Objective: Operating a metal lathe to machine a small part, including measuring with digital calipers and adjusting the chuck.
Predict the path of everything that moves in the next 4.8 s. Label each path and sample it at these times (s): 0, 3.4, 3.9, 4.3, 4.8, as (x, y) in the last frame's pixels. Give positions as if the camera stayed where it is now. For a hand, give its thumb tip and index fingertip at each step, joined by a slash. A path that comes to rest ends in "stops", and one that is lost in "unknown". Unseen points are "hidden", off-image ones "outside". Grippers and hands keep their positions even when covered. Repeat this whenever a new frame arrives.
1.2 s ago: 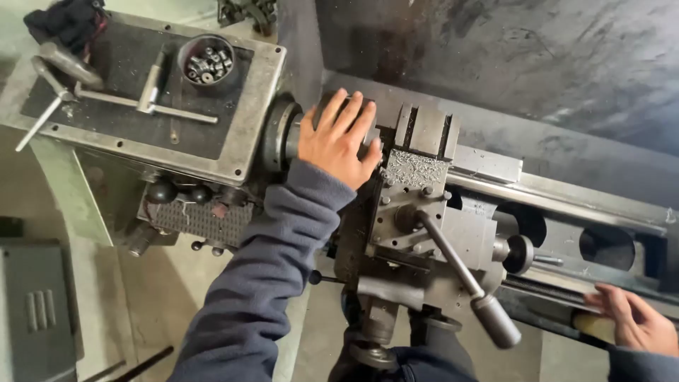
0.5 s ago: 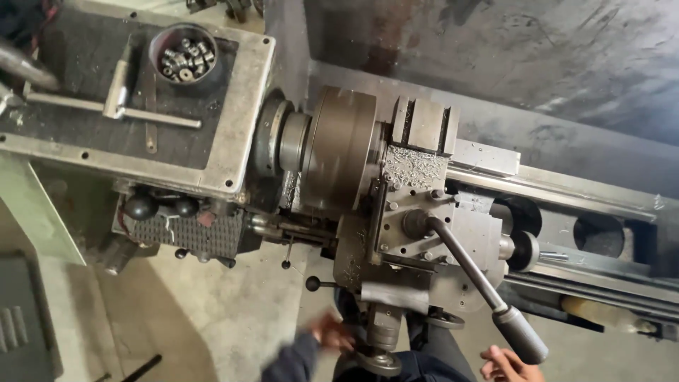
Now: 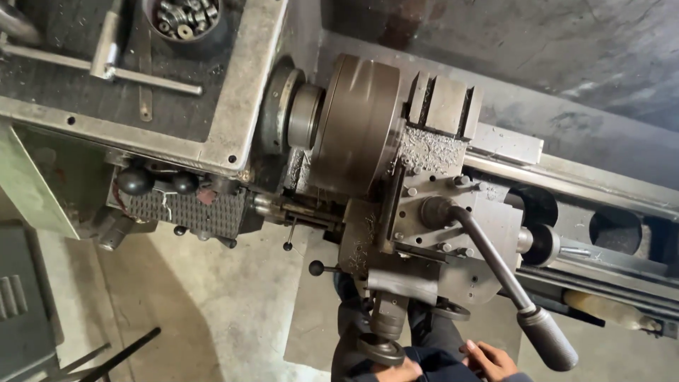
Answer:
black compound slide handwheel: (542, 245) (542, 245) (542, 245) (542, 245) (547, 219)
steel cross-slide handwheel: (380, 349) hidden (383, 356) (378, 347) (372, 337)
right hand: (470, 344)/(462, 352) (485, 346)/(478, 349) (490, 348)/(484, 348) (567, 327)/(566, 314) (569, 227)/(546, 182)

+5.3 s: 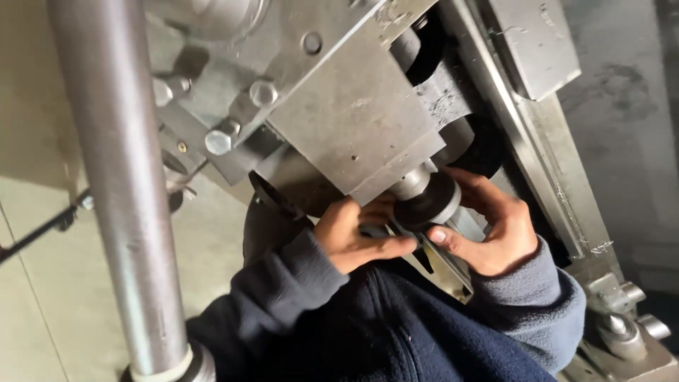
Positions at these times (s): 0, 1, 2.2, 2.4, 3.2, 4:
left hand: (405, 247)/(399, 197) (423, 237)/(413, 179) (430, 234)/(423, 186) (429, 234)/(422, 187) (437, 235)/(427, 194) (141, 228)/(130, 222)
right hand: (431, 236)/(446, 173) (436, 226)/(439, 170) (446, 218)/(437, 172) (446, 217)/(436, 172) (454, 215)/(438, 172) (508, 210)/(503, 179)

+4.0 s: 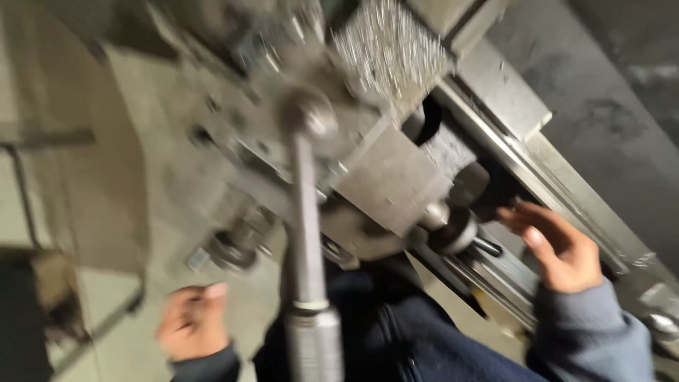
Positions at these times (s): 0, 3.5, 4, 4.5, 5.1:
steel cross-slide handwheel: (230, 251) hidden hidden (226, 251) (258, 250)
right hand: (530, 233)/(520, 207) (332, 308)/(334, 305) (337, 309)/(339, 307) (323, 303)/(325, 302) (327, 327)/(329, 323)

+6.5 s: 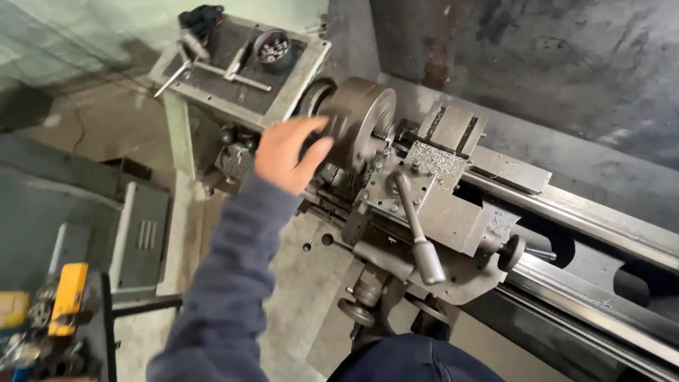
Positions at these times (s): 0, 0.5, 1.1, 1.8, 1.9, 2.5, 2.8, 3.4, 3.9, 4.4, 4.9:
orange digital caliper: hidden hidden (401, 92) (398, 120) (396, 121) (394, 113) (392, 114) (391, 106) (391, 104) (390, 103) (391, 99)
round steel lathe chuck: (358, 123) (364, 120) (350, 149) (356, 156) (356, 156) (360, 156) (359, 153) (361, 145) stops
left hand: (327, 142)/(322, 122) (379, 88)/(373, 60) (364, 86)/(360, 66) (362, 94)/(362, 65) (362, 95)/(362, 66) (364, 95)/(363, 68) stops

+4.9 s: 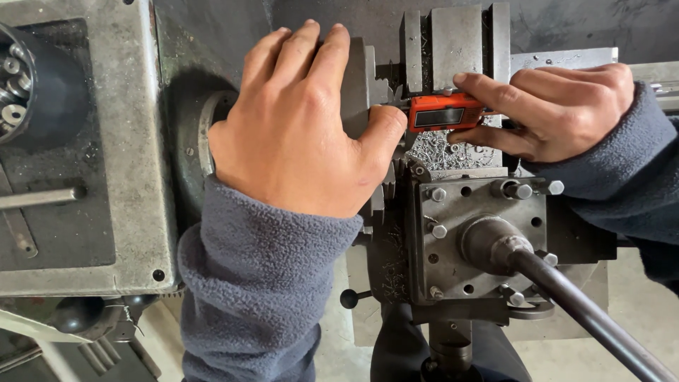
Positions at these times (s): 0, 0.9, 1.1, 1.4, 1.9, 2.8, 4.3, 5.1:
orange digital caliper: (446, 112) (446, 114) (447, 113) (449, 114) (489, 78) (443, 97) (421, 102) (414, 100)
round steel lathe chuck: (333, 132) (335, 136) (335, 136) (337, 135) (334, 141) (316, 144) (318, 133) (309, 134)
left hand: (375, 107)/(329, 32) (375, 110)/(332, 34) (374, 109)/(331, 33) (377, 110)/(334, 32) (370, 115)/(337, 44) (365, 114)/(331, 40) (359, 104)/(322, 29) (350, 107)/(310, 30)
right hand: (467, 130)/(466, 73) (466, 132)/(468, 74) (468, 131)/(469, 72) (469, 132)/(470, 70) (496, 118)/(522, 42) (458, 120)/(458, 68) (455, 120)/(429, 68) (448, 120)/(458, 89)

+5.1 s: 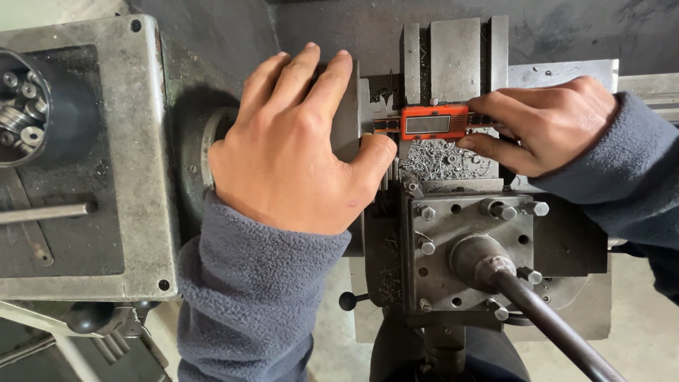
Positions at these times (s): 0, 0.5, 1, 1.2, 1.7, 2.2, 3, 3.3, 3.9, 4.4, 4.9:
orange digital caliper: (435, 122) (431, 123) (432, 124) (435, 124) (437, 123) (440, 123) (576, 111) outside outside outside outside
round steel lathe chuck: (327, 154) (325, 155) (325, 155) (327, 155) (328, 154) (331, 153) (331, 157) (351, 165) stops
left hand: (371, 136)/(335, 58) (367, 136)/(332, 60) (366, 136)/(334, 60) (369, 138)/(334, 60) (372, 140)/(337, 58) (375, 139)/(340, 58) (382, 122)/(355, 50) (619, 335)/(662, 250) outside outside outside
right hand: (469, 145)/(481, 113) (467, 145)/(475, 109) (468, 146)/(477, 107) (469, 147)/(480, 109) (470, 147)/(482, 108) (474, 146)/(487, 111) (622, 153)/(659, 101) outside outside outside outside

